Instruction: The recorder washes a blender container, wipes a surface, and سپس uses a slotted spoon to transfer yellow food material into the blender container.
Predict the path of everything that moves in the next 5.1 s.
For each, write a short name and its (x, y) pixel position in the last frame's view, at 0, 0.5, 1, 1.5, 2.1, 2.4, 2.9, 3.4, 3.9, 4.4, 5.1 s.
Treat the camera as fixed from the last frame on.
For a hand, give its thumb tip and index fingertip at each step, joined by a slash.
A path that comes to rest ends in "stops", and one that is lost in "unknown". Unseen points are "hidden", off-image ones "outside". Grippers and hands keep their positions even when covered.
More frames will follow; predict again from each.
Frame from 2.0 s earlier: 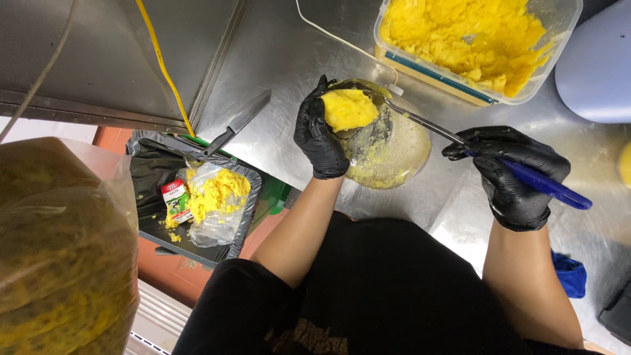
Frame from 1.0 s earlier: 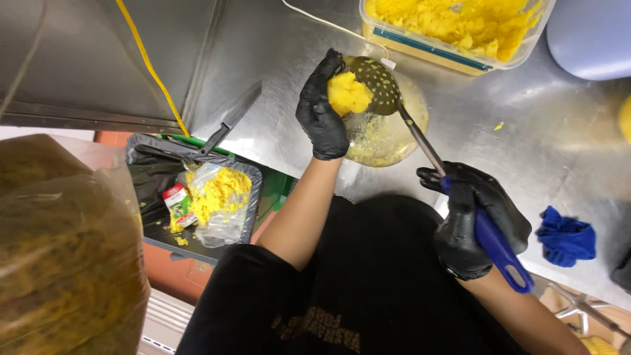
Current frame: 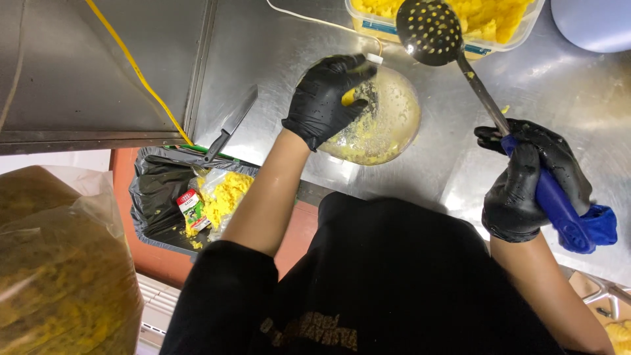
slotted metal spoon with blue handle: (495, 116) (506, 123) (507, 114) (492, 122) (498, 119) (535, 7) outside outside (474, 62) (451, 115) (503, 122)
lump of yellow mash: (348, 97) (341, 96) (333, 95) (348, 104) (334, 100) (326, 97) (329, 95) (327, 93) hidden hidden hidden
lump of yellow mash: hidden hidden hidden hidden hidden hidden hidden outside (329, 64) (331, 89) (334, 106)
left hand: (364, 100)/(369, 68) (353, 93)/(355, 79) (323, 87)/(313, 52) (364, 103)/(367, 71) (335, 108)/(338, 94) (308, 97)/(306, 70) (336, 96)/(327, 66) (333, 88)/(324, 64) (318, 81)/(284, 44) (359, 98)/(336, 69) (346, 108)/(346, 83)
right hand: (527, 146)/(522, 142) (542, 152)/(540, 144) (544, 144)/(550, 134) (528, 154)/(526, 152) (544, 146)/(540, 147) (577, 13)/(574, 8) outside outside (538, 62)/(524, 66) (486, 117)/(481, 112) (552, 138)/(539, 132)

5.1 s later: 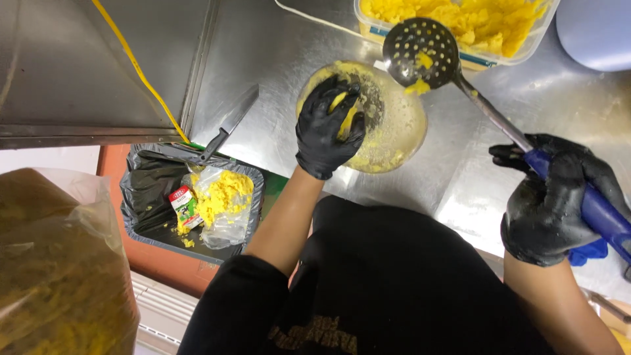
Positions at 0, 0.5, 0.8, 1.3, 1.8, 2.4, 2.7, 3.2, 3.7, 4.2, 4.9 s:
slotted metal spoon with blue handle: (518, 139) (526, 131) (525, 130) (529, 128) (529, 135) (546, 128) (539, 123) (563, 80) outside outside (449, 98)
large lump of yellow mash: hidden hidden hidden hidden hidden hidden hidden hidden hidden outside (335, 74)
left hand: (355, 114)/(358, 89) (362, 90)/(358, 55) (367, 91)/(366, 79) (354, 120)/(353, 76) (344, 130)/(339, 104) (353, 143)/(332, 85) (354, 121)/(355, 77) (366, 119)/(374, 98) (343, 118)/(352, 94) (369, 114)/(347, 64) (331, 106)/(304, 58)
right hand: (568, 159)/(554, 151) (578, 163)/(561, 149) (580, 163)/(562, 148) (587, 165)/(567, 151) (582, 167)/(560, 155) (606, 165)/(570, 155) (598, 149)/(557, 150) (629, 109)/(600, 97) outside outside (502, 100)/(490, 95)

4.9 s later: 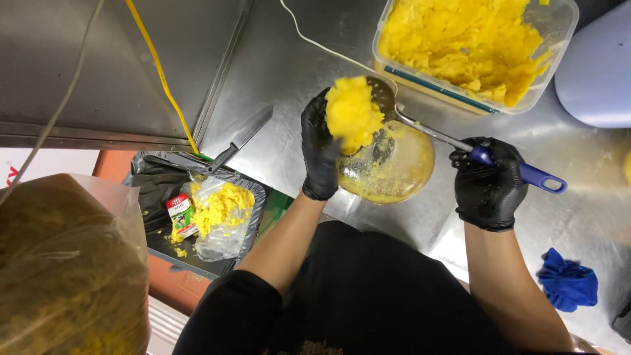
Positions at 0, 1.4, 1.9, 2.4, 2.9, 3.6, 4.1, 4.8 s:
slotted metal spoon with blue handle: (456, 144) (449, 201) (436, 220) (415, 219) (488, 209) (492, 205) (443, 206) (436, 215)
large lump of yellow mash: (353, 112) (348, 130) (360, 138) (355, 139) (365, 140) (377, 136) (363, 142) (364, 142)
left hand: (350, 143)/(327, 96) (319, 107)/(341, 100) (340, 121)/(345, 105) (371, 130)/(334, 94) (376, 140)/(380, 123) (386, 134)/(385, 107) (329, 116)/(340, 97) (330, 119)/(345, 94)
right hand: (505, 151)/(493, 145) (455, 233)/(462, 225) (462, 253)/(457, 245) (423, 253)/(423, 240) (517, 245)/(516, 235) (520, 237)/(516, 227) (465, 231)/(462, 222) (466, 247)/(467, 234)

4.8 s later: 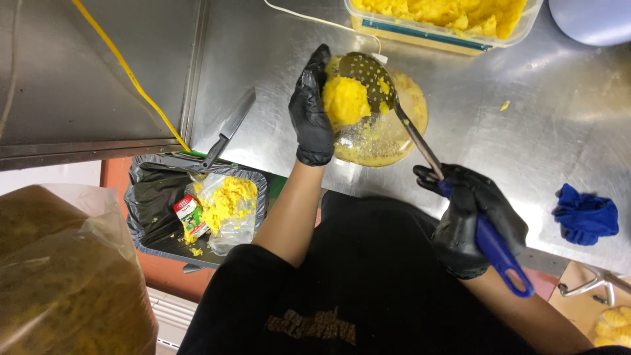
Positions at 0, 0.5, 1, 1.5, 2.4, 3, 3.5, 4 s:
slotted metal spoon with blue handle: (434, 164) (449, 146) (489, 159) (472, 150) (447, 119) (437, 120) (443, 152) (497, 138)
left hand: (307, 83)/(319, 53) (336, 93)/(321, 51) (358, 104)/(356, 89) (359, 100)/(352, 73) (295, 71)/(324, 55) (312, 80)/(307, 56) (300, 103)/(305, 72) (351, 126)/(339, 106)
right hand: (470, 191)/(470, 178) (502, 168)/(487, 154) (529, 195)/(521, 187) (514, 180)/(505, 177) (495, 114)/(485, 110) (464, 131)/(460, 125) (452, 177)/(445, 173) (527, 160)/(525, 150)

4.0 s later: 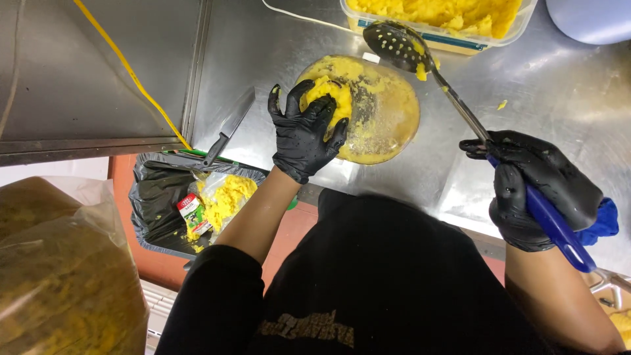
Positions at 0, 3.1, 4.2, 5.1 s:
slotted metal spoon with blue handle: (481, 133) (470, 4) (451, 180) (477, 154)
large lump of yellow mash: (328, 100) (333, 105) (327, 107) (334, 111)
left hand: (343, 123)/(332, 103) (332, 147)/(330, 102) (319, 141)/(317, 113) (330, 100)/(333, 71)
right hand: (510, 154)/(509, 144) outside/(558, 1) (492, 196)/(482, 190) (499, 169)/(478, 157)

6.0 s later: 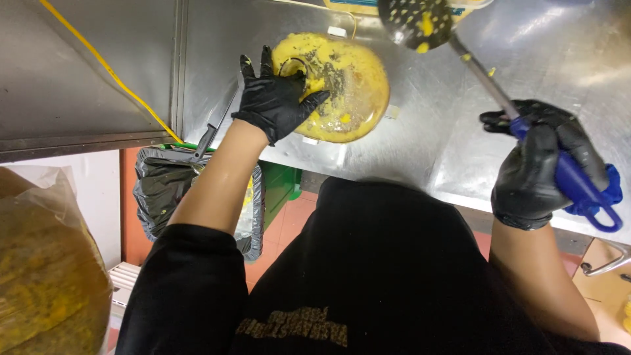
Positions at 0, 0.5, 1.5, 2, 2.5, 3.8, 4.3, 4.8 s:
slotted metal spoon with blue handle: (503, 102) (544, 92) outside outside outside outside outside outside
left hand: (321, 98)/(301, 75) (318, 93)/(294, 94) (292, 62)/(273, 36) (264, 65)/(263, 39) (276, 63)/(272, 39) (278, 67)/(270, 44) (281, 66)/(273, 47) (273, 59)/(274, 40)
right hand: (542, 134)/(536, 132) (583, 120)/(576, 111) outside outside outside outside outside unknown

